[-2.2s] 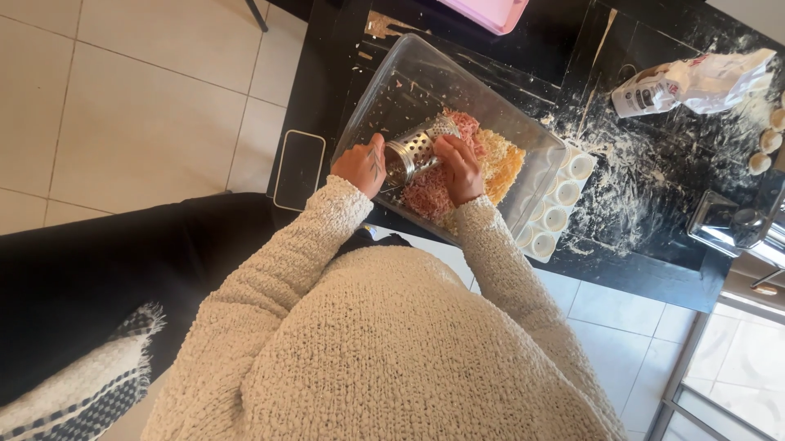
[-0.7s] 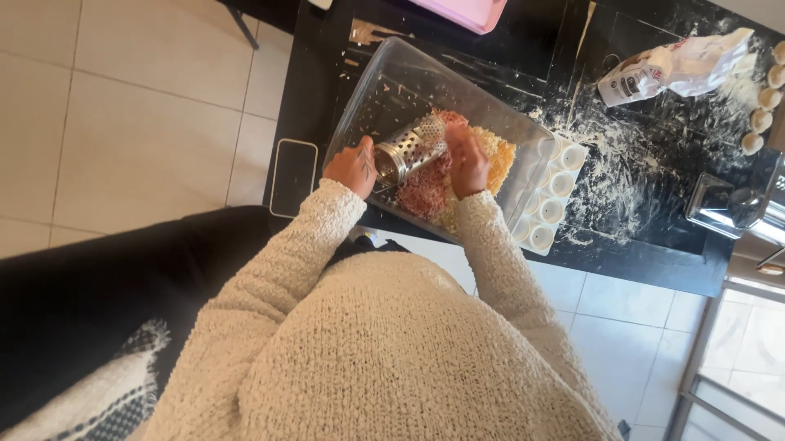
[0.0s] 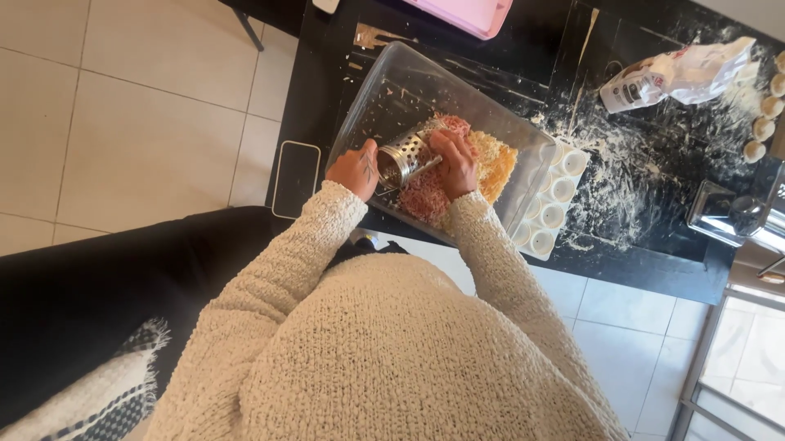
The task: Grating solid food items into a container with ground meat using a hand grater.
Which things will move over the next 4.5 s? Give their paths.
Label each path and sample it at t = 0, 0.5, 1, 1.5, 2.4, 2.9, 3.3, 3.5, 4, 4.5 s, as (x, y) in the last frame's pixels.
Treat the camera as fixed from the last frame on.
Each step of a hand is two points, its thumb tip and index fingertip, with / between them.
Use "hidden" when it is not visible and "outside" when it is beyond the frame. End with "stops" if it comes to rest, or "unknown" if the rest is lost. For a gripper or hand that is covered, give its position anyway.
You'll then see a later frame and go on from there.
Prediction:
pink chunk of ham: (438, 140) (442, 142) (436, 137) (460, 135) (450, 139) (438, 144) (442, 137) (458, 134) (459, 140) (453, 137)
left hand: (375, 152)/(370, 156) (379, 152)/(374, 154) (379, 152)/(374, 153) (377, 152)/(375, 151) (377, 152)/(374, 153) (380, 153)/(379, 149) stops
right hand: (444, 147)/(435, 133) (444, 145)/(441, 136) (444, 142)/(434, 128) (461, 137)/(460, 125) (453, 138)/(445, 130) (439, 145)/(435, 136) (443, 138)/(437, 130) (456, 138)/(453, 130) (467, 143)/(467, 123) (452, 140)/(454, 122)

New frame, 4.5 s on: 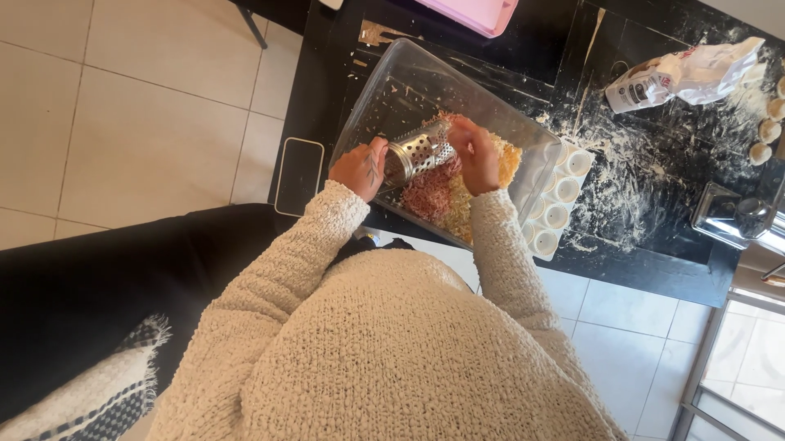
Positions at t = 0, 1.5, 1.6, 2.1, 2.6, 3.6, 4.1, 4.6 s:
pink chunk of ham: (457, 136) (467, 137) (463, 131) (442, 128) (450, 129) (447, 137) stops
right hand: (457, 139)/(459, 120) (467, 136)/(465, 125) (458, 143)/(465, 120) (442, 129)/(433, 123) (453, 131)/(442, 124) (448, 138)/(438, 131) (448, 140)/(445, 120) (446, 136)/(454, 121)

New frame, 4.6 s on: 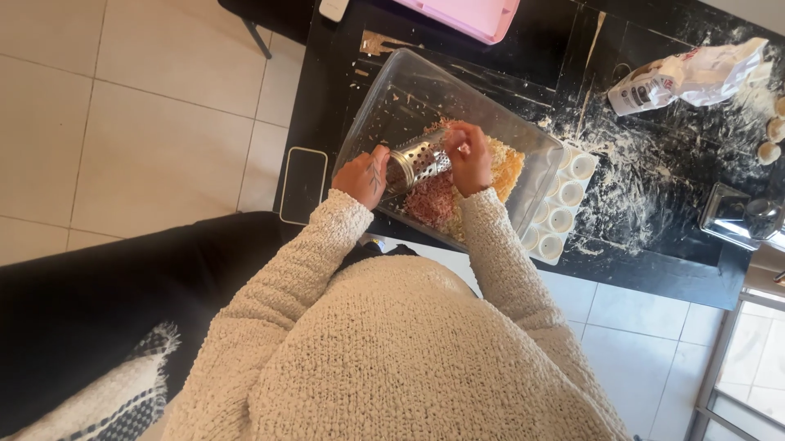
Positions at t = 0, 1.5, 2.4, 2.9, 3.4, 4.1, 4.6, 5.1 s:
cylindrical metal hand grater: (420, 158) (425, 157) (424, 158) (418, 166) (428, 156) (436, 160) (433, 157) (426, 164)
pink chunk of ham: (455, 141) (470, 139) (465, 141) (408, 114) (420, 131) stops
right hand: (448, 141)/(456, 126) (471, 131)/(480, 123) (462, 136)/(465, 128) (408, 117)/(408, 108) (482, 215)/(498, 198) (512, 209)/(508, 205) (475, 166)/(462, 146) (479, 194)/(473, 173)

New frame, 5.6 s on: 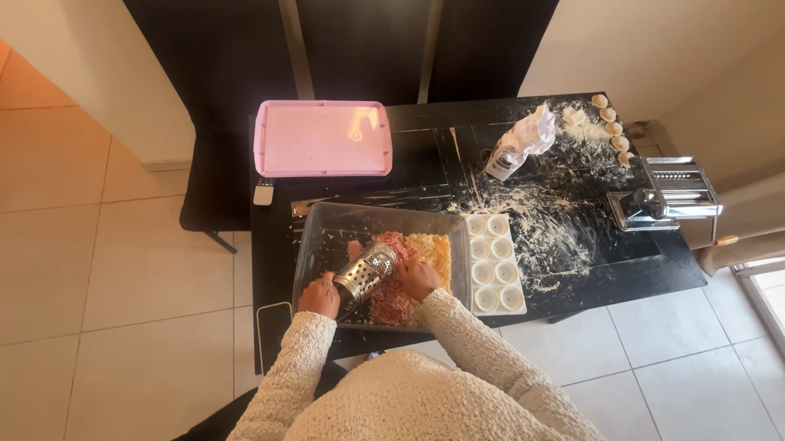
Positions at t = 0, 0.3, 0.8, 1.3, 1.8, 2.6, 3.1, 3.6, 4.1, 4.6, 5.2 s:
metal fork: hidden hidden hidden (400, 273) (409, 265) (402, 253) (396, 259) (404, 255) (400, 257) (402, 259) (395, 250)
right hand: (393, 260)/(403, 277) (397, 270)/(402, 277) (398, 267)/(405, 278) (398, 272)/(403, 282) (413, 269)/(419, 278) (402, 252)/(406, 260) (394, 255)/(404, 269) (406, 257)/(409, 268) (406, 258)/(412, 270) (408, 256)/(418, 269) (394, 254)/(400, 267)

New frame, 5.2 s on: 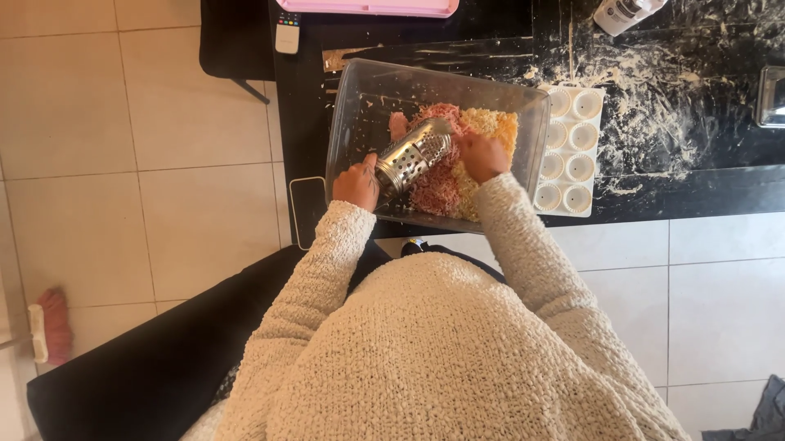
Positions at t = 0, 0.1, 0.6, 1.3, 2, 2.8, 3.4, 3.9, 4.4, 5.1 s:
metal fork: (455, 134) (463, 129) (460, 146) (454, 155) (476, 146) (478, 157) (477, 168) (479, 170) (470, 153) hidden
left hand: (369, 167)/(373, 161) (369, 167)/(372, 161) (365, 167)/(372, 164) (364, 167)/(371, 163) (362, 150)/(369, 140) (361, 146)/(374, 138) (357, 150)/(371, 139) (355, 151)/(369, 142) (358, 153)/(370, 142) (346, 155)/(367, 139)
right hand: (452, 139)/(457, 156) (466, 132)/(472, 149) (471, 144)/(476, 170) (461, 158)/(467, 176) (486, 151)/(481, 145) (478, 161)/(471, 158) (478, 170)/(474, 172) (482, 167)/(477, 164) (473, 158)/(463, 152) (468, 157)/(460, 152)

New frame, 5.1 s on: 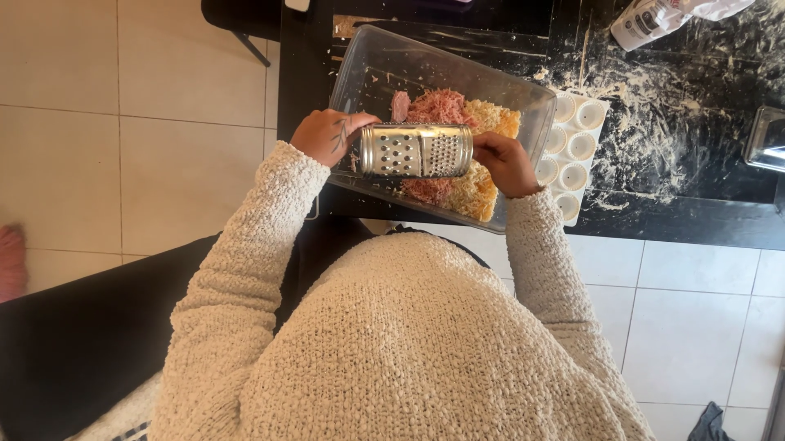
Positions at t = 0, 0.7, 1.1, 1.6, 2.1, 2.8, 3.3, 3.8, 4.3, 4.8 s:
cylindrical metal hand grater: (416, 149) (411, 150) (408, 142) (408, 146) (393, 136) (405, 139) stops
metal fork: hidden hidden (469, 151) (474, 143) (479, 136) (471, 146) (466, 143) (460, 151) stops
left hand: (352, 131)/(375, 118) (357, 128)/(370, 120) (350, 125)/(362, 118) (349, 130)/(363, 123) (336, 125)/(347, 121) (353, 135)/(363, 126) (355, 134)/(361, 127) stops
right hand: (474, 152)/(466, 145) (467, 150)/(460, 147) (476, 157)/(465, 155) (468, 155)/(460, 154) (492, 145)/(485, 141) (483, 154)/(478, 147) (477, 155)/(477, 143) (475, 155)/(470, 149) (469, 150)/(462, 144) (473, 156)/(467, 146)

